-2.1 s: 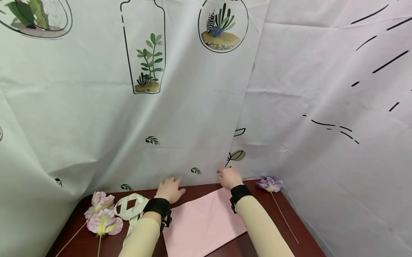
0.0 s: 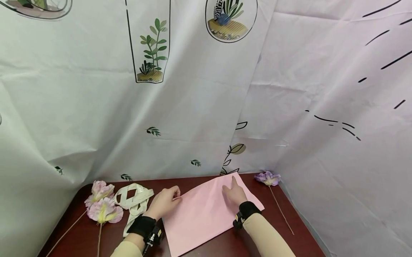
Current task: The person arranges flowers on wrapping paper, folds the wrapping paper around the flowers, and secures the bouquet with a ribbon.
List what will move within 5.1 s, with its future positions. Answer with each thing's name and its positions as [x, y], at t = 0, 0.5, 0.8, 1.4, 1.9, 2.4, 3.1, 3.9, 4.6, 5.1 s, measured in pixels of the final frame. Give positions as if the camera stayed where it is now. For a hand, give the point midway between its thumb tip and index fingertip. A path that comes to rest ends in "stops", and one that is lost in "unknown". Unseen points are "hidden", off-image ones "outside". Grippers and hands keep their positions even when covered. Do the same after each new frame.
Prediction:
left hand: [180, 201] [188, 200] [186, 200] [187, 206] [187, 213] [190, 229] [186, 230] [176, 219] [189, 218] [191, 217]
right hand: [229, 182] [220, 178] [219, 183] [215, 189] [216, 190] [222, 189] [240, 206] [253, 220] [231, 211] [232, 209]

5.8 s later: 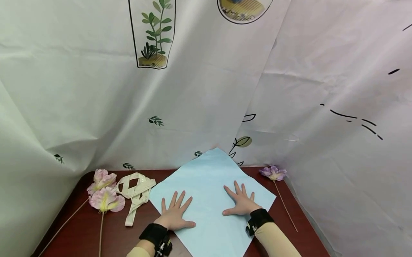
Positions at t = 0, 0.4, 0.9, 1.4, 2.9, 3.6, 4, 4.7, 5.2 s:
purple flower: [273, 175] [273, 175] [273, 175] [273, 175] [273, 175] [273, 175] [272, 174] [277, 171] [269, 158]
right hand: [226, 201] [229, 200] [230, 199] [229, 199] [282, 203] [285, 203] [284, 203] [284, 198] [270, 186]

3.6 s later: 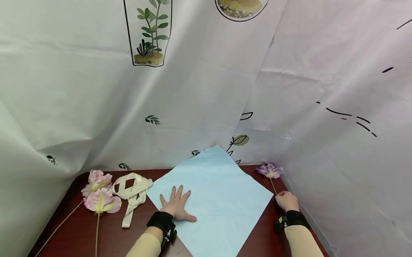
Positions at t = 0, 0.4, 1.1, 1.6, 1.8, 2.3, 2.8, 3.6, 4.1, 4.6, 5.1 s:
purple flower: [270, 173] [270, 172] [274, 169] [266, 156] [255, 152] [229, 156] [215, 161] [211, 165] [213, 167] [213, 168] [215, 173]
right hand: [282, 201] [281, 200] [282, 196] [267, 184] [256, 182] [227, 190] [215, 192] [212, 197] [213, 195] stops

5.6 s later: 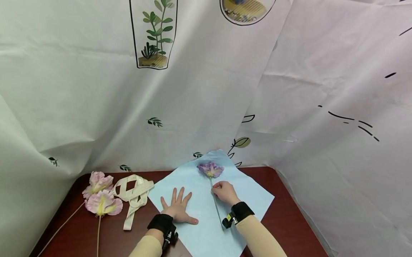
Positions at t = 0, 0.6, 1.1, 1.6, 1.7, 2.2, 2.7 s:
right hand: [214, 192] [216, 192] [213, 193] [222, 189] [228, 191] [243, 204] [243, 203]

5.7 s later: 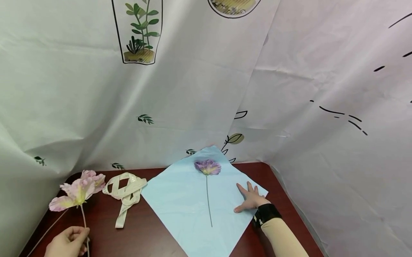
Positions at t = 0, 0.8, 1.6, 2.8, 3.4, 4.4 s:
pink flower: [75, 195] [124, 173] [192, 162] [206, 158] [204, 164] [202, 166]
left hand: [85, 234] [127, 210] [191, 194] [207, 186] [204, 189] [202, 189]

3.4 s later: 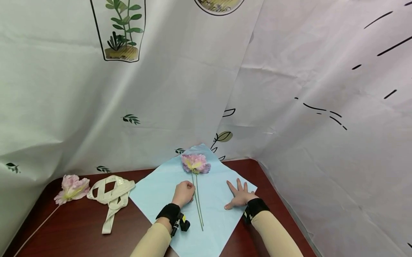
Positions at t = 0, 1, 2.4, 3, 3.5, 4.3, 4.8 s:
pink flower: [73, 190] [73, 190] [73, 190] [73, 190] [73, 190] [68, 189] [62, 186]
left hand: [195, 189] [192, 188] [137, 196] [35, 216] [34, 230] [26, 230] [21, 230]

